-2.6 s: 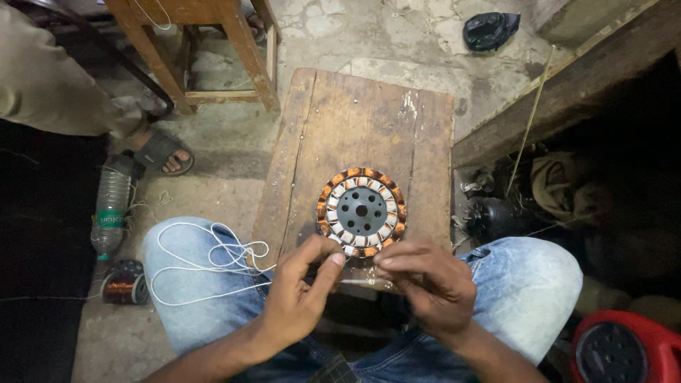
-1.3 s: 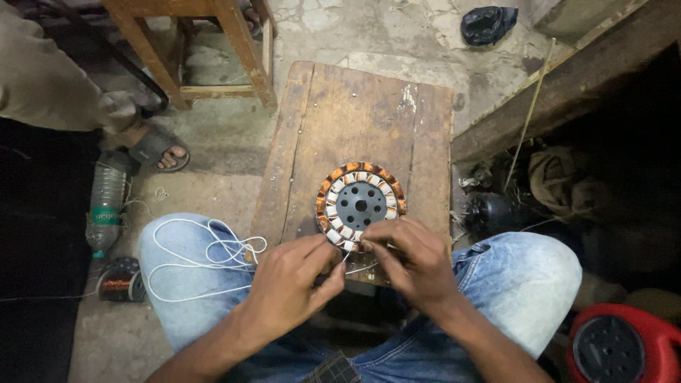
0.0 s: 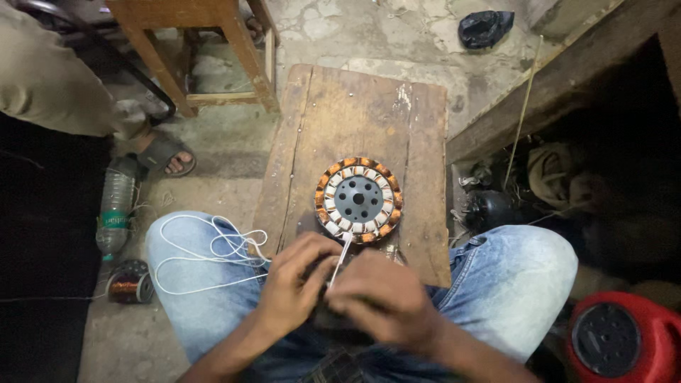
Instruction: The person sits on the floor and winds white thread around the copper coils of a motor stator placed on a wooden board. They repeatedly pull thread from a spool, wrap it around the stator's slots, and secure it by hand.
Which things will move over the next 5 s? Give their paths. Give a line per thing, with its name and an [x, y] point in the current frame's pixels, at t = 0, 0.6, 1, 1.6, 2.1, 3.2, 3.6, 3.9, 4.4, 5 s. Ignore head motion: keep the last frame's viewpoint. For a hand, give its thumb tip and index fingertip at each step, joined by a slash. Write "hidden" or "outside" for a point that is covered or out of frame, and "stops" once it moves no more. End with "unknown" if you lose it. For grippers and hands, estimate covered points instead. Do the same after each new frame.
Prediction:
white thread: [221, 255] [231, 260] [233, 264] [242, 266] [262, 291] [341, 282] [343, 282] [338, 279] [343, 257] [353, 232]
left hand: [336, 264]/[338, 252] [328, 298]/[344, 292] [328, 294]/[335, 301] [337, 295]/[335, 292] [342, 308]/[340, 301] [344, 316]/[342, 312] [347, 322]/[346, 319] [336, 329]/[342, 309] [341, 277]/[353, 266] [336, 217]/[335, 203]
right hand: [336, 304]/[337, 291] [371, 346]/[358, 331] [364, 294]/[376, 279] [351, 328]/[364, 321] [378, 373]/[373, 363] [354, 332]/[349, 322] [362, 288]/[369, 276] [366, 336]/[358, 324] [366, 286]/[364, 267] [358, 256]/[358, 243]

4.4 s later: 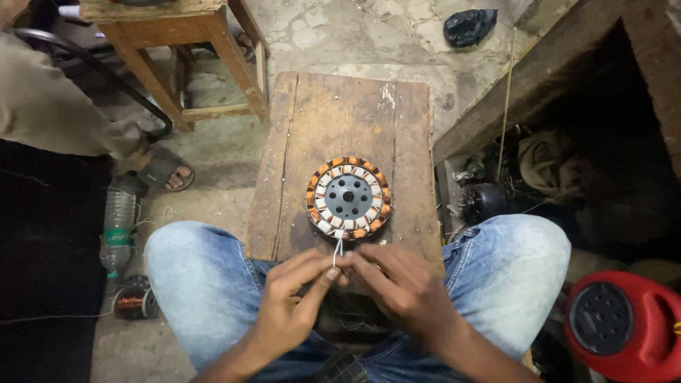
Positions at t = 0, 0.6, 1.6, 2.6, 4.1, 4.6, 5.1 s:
white thread: [336, 253] [343, 228] [340, 221] [339, 269] [335, 342] [345, 328] [272, 267]
left hand: [334, 273]/[346, 262] [325, 213]/[323, 200] [325, 254]/[340, 226] [335, 254]/[341, 223] [326, 349]/[322, 341] [349, 352]/[352, 328] [281, 295]/[260, 255]
right hand: [361, 281]/[357, 262] [351, 252]/[350, 239] [337, 270]/[351, 251] [340, 290]/[345, 282] [421, 347]/[417, 339] [367, 341]/[367, 327] [394, 311]/[393, 296]

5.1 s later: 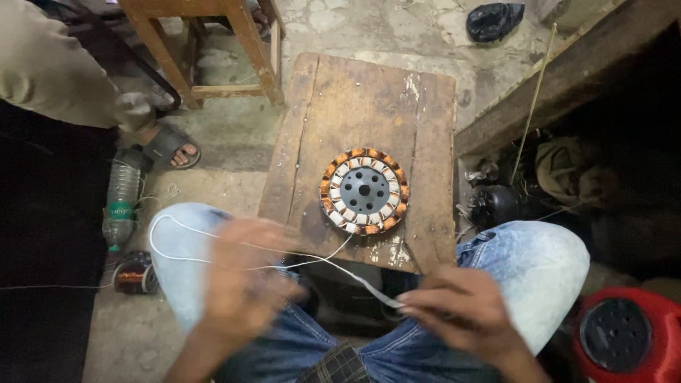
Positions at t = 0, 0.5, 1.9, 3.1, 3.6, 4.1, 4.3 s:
white thread: [287, 255] [281, 232] [264, 273] [244, 257] [238, 261] [233, 261] [232, 262]
left hand: [294, 285]/[278, 243] [141, 200]/[136, 196] [308, 276]/[321, 254] [354, 261]/[346, 260] [351, 253]/[333, 245] [345, 250]/[334, 248] [345, 251]/[334, 249]
right hand: [407, 311]/[409, 296] [454, 270]/[454, 259] [434, 285]/[427, 270] [382, 271]/[382, 253] [399, 239]/[403, 230] [390, 236]/[398, 231] [385, 239]/[393, 236]

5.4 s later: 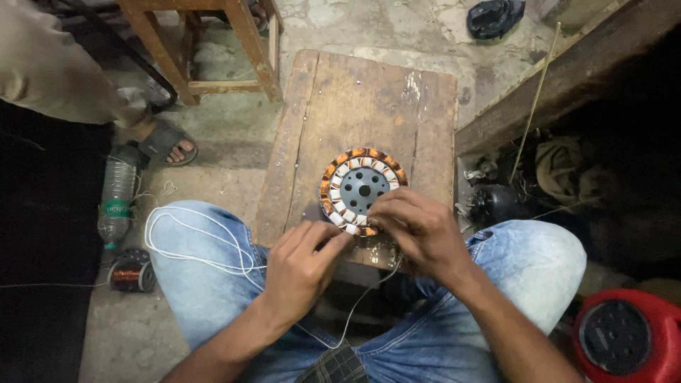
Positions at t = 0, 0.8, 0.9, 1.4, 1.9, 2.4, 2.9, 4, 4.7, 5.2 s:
white thread: [229, 264] [242, 270] [247, 271] [255, 270] [256, 274] [327, 306] [330, 291] [335, 288] [348, 268] [354, 238]
left hand: [334, 256]/[348, 235] [351, 315]/[362, 285] [349, 335]/[364, 305] [296, 349]/[322, 336] [336, 347]/[346, 338] [335, 333]/[337, 320] [327, 322]/[334, 312] [326, 353]/[332, 337] [341, 318]/[348, 291] [328, 246]/[340, 224]
right hand: [376, 222]/[374, 211] [322, 382]/[305, 370] [343, 367]/[330, 355] [371, 342]/[364, 330] [359, 257]/[369, 250] [376, 322]/[385, 312] [367, 369]/[366, 362] [353, 361]/[346, 348] [363, 284]/[353, 258] [367, 211]/[375, 207]

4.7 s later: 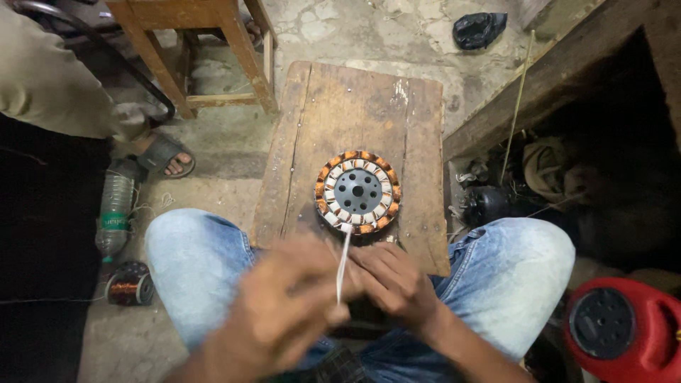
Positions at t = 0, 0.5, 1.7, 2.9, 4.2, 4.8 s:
white thread: [343, 266] [348, 239] [342, 277] [349, 290] [355, 277] [346, 310]
left hand: [336, 313]/[342, 285] [323, 248]/[334, 225] [322, 244]/[351, 223] [337, 241]/[341, 223] [342, 239]/[346, 218] [354, 282]/[365, 266]
right hand: [358, 283]/[347, 258] [359, 212]/[367, 208] [353, 275]/[370, 263] [353, 344]/[343, 347] [389, 339]/[375, 340] [338, 371]/[339, 367]

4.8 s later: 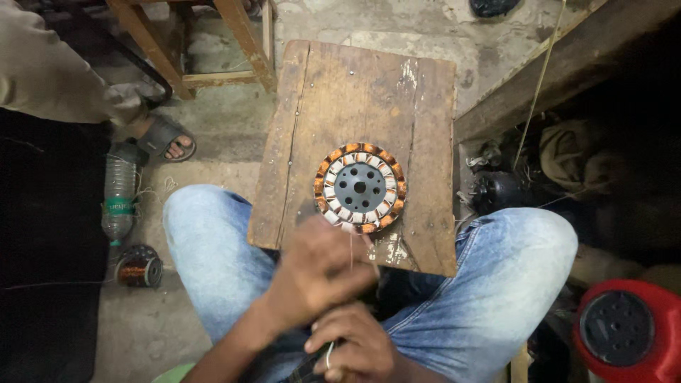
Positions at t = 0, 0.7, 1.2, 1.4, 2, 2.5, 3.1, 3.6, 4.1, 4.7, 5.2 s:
white thread: [343, 309] [388, 299] [324, 288] [308, 278] [303, 260] [341, 282] [254, 247] [274, 247] [275, 274] [227, 272] [234, 263]
left hand: [352, 280]/[363, 266] [340, 310]/[340, 274] [240, 277]/[255, 270] [166, 265]/[141, 246] [159, 235]/[183, 223] [333, 295]/[339, 288] [353, 280]/[356, 270] [207, 236]/[210, 232] [300, 251]/[297, 241] [346, 254]/[340, 232] [364, 271]/[361, 263]
right hand: [334, 370]/[336, 365] [480, 309]/[468, 303] [423, 314]/[424, 307] [451, 312]/[451, 302] [460, 288]/[461, 280] [375, 290]/[379, 279] [377, 279]/[373, 274] [437, 224]/[440, 213] [513, 202]/[513, 188] [382, 236]/[379, 220] [377, 257]/[371, 239]

